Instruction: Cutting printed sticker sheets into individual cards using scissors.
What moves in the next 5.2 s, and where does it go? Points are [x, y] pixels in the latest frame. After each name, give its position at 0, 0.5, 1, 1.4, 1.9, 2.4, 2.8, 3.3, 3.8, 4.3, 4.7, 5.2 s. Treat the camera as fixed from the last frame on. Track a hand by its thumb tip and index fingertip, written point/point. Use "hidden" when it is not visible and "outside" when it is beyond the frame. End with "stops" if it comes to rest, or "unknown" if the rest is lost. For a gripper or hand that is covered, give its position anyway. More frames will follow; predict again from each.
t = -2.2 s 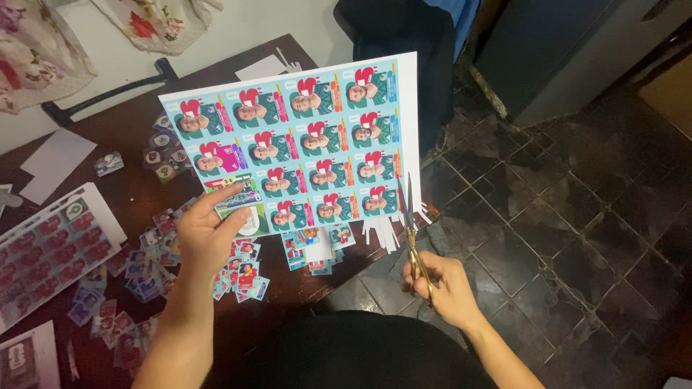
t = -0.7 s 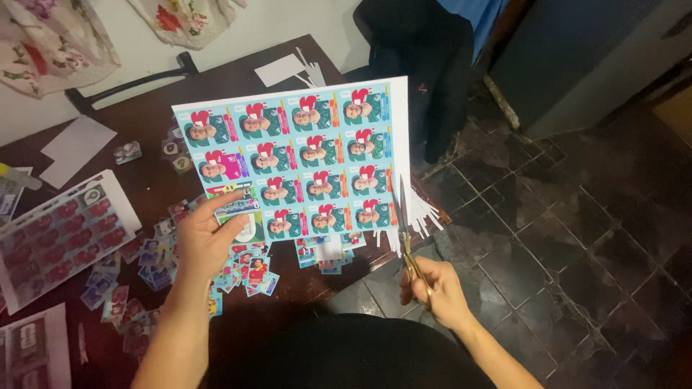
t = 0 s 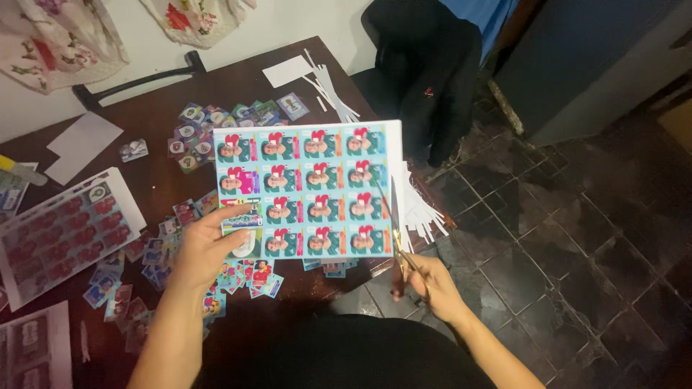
teal Mexico team sticker sheet: [306, 192] [314, 189] [313, 190] [314, 194] [323, 210] [326, 206] [324, 206] [332, 207] [331, 204] [344, 165] [300, 122] [306, 120]
gold-handled scissors: [398, 242] [410, 248] [411, 247] [407, 244] [416, 235] [416, 233] [404, 225] [394, 218] [404, 154] [450, 141] [401, 241] [399, 246]
left hand: [248, 234]/[251, 208] [256, 234]/[256, 210] [256, 235]/[256, 210] [257, 237]/[257, 213] [266, 247]/[268, 222] [268, 245]/[270, 221] [274, 239]/[276, 217] [295, 237]/[297, 217] [275, 202]/[295, 188] [299, 227]/[299, 203] [279, 199]/[268, 168] [288, 199]/[275, 168]
right hand: [415, 278]/[407, 283] [402, 276]/[401, 279] [402, 276]/[402, 282] [405, 276]/[398, 277] [409, 258]/[406, 265] [403, 251]/[404, 261] [394, 236]/[397, 250] [386, 221]/[390, 233] [393, 191]/[399, 179] [416, 185]/[418, 183] [398, 273]/[398, 274] [397, 289]/[394, 284]

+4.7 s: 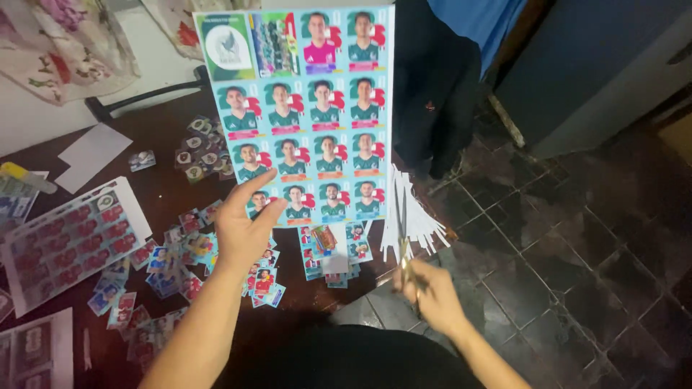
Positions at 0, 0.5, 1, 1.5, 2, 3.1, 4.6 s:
teal Mexico team sticker sheet: [305, 128] [311, 126] [313, 128] [315, 130] [309, 130] [329, 167] [337, 196]
left hand: [283, 203]/[273, 173] [292, 204]/[280, 173] [293, 205]/[281, 175] [293, 206]/[281, 176] [291, 208]/[277, 178] [297, 237]/[291, 205] [302, 258]/[297, 231]
right hand: [401, 280]/[401, 282] [400, 296]/[397, 291] [401, 296]/[398, 291] [402, 301]/[399, 292] [396, 295]/[398, 296] [406, 299]/[395, 294] [408, 286]/[409, 285]

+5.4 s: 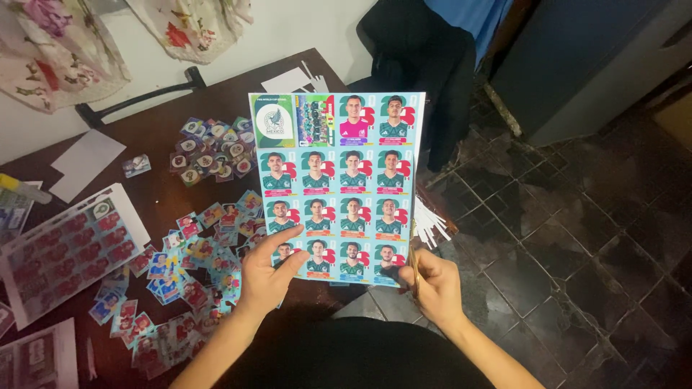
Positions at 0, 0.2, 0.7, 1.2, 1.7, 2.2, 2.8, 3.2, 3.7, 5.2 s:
teal Mexico team sticker sheet: [335, 192] [345, 202] [354, 212] [355, 213] [360, 217] [358, 219] [354, 224] [336, 197] [263, 126] [273, 135]
gold-handled scissors: [413, 244] [417, 241] [426, 237] [427, 239] [431, 235] [416, 222] [409, 215] [404, 203] [376, 262] [344, 255]
left hand: [306, 255]/[298, 229] [308, 259]/[303, 234] [316, 268]/[312, 242] [317, 267]/[314, 241] [322, 269]/[320, 244] [330, 265]/[328, 241] [335, 269]/[331, 248] [305, 253]/[302, 225] [248, 200]/[234, 170] [243, 210]/[230, 178]
right hand: [402, 270]/[401, 275] [407, 270]/[402, 267] [417, 263]/[403, 244] [416, 259]/[412, 260] [418, 251]/[414, 255] [407, 238]/[402, 243] [403, 231]/[406, 243] [394, 228]/[397, 231] [375, 296]/[378, 290] [340, 298]/[343, 290]

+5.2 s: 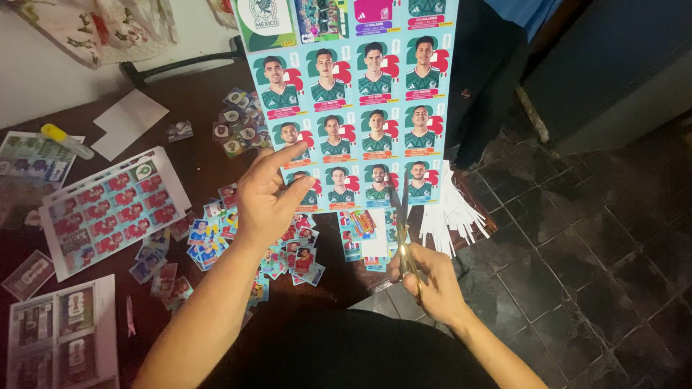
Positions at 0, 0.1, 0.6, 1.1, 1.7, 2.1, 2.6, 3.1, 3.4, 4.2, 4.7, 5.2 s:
teal Mexico team sticker sheet: [353, 106] [354, 105] [357, 102] [358, 103] [359, 105] [356, 105] [353, 103] [356, 117] [363, 133] [354, 139] [354, 168] [355, 177]
left hand: [310, 181]/[304, 146] [312, 180]/[305, 146] [316, 181]/[309, 148] [316, 182]/[308, 148] [316, 185]/[309, 151] [315, 184]/[308, 151] [314, 183]/[306, 151] [310, 189]/[304, 156] [317, 205]/[314, 169] [317, 213]/[311, 183] [317, 233]/[315, 204] [317, 241]/[314, 213]
right hand: [404, 279]/[396, 272] [408, 279]/[397, 271] [417, 277]/[406, 269] [418, 279]/[407, 269] [420, 279]/[406, 270] [407, 275]/[410, 271] [404, 271]/[410, 275] [436, 275]/[413, 275] [414, 270]/[403, 266] [397, 262]/[401, 267] [404, 258]/[397, 255] [391, 257]/[402, 259]

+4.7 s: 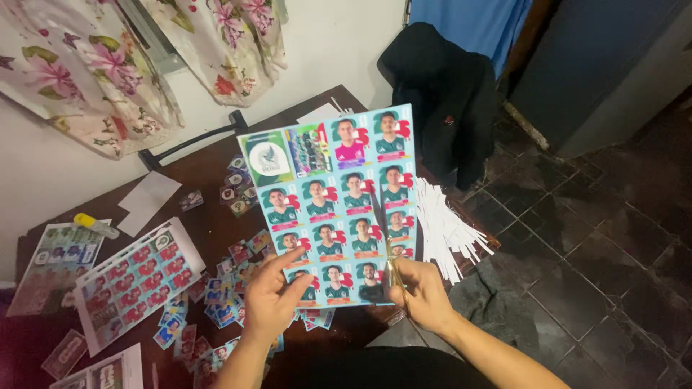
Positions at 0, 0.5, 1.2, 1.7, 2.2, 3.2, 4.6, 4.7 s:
teal Mexico team sticker sheet: [335, 211] [338, 219] [341, 224] [353, 242] [340, 245] [283, 242] [338, 176] [339, 176]
gold-handled scissors: [390, 257] [389, 262] [392, 263] [399, 257] [397, 254] [393, 307] [397, 291] [398, 291]
strip of four player stickers: hidden hidden hidden hidden [408, 198] [394, 252] hidden hidden
left hand: [309, 276]/[303, 249] [309, 285]/[303, 258] [313, 286]/[306, 261] [320, 301]/[316, 276] [320, 301]/[316, 275] [282, 289]/[273, 266] [331, 243]/[319, 211] [330, 245]/[320, 213]
right hand: [390, 290]/[389, 288] [380, 291]/[394, 291] [385, 296]/[395, 294] [389, 282]/[401, 285] [386, 277]/[394, 282] [390, 334]/[399, 340] [402, 335]/[401, 326] [402, 337]/[402, 325]

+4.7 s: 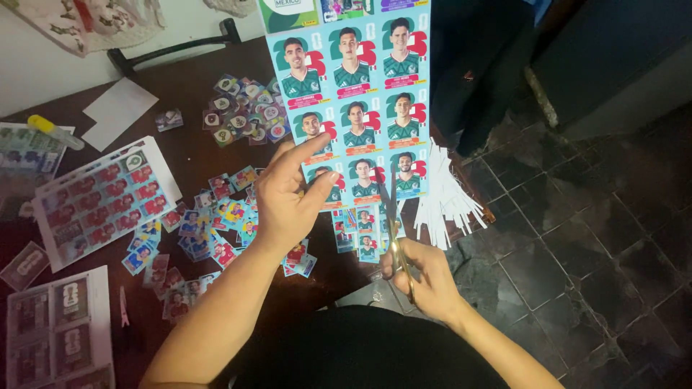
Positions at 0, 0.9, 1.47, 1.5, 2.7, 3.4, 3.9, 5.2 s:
teal Mexico team sticker sheet: [355, 97] [356, 95] [348, 91] [348, 91] [364, 122] [361, 119] [358, 162] [362, 194]
gold-handled scissors: [394, 236] [396, 233] [395, 230] [395, 230] [398, 224] [396, 223] [393, 236] [404, 220]
left hand: [332, 176]/[326, 138] [333, 176]/[326, 139] [329, 174]/[320, 138] [328, 174]/[319, 138] [339, 205]/[334, 171] [339, 206]/[332, 168] [330, 185]/[324, 145] [341, 209]/[342, 172]
right hand: [394, 279]/[390, 269] [395, 280]/[392, 267] [388, 271]/[397, 273] [387, 271]/[396, 273] [389, 264]/[391, 259] [383, 257]/[392, 256] [385, 277]/[398, 260] [394, 268]/[400, 256]

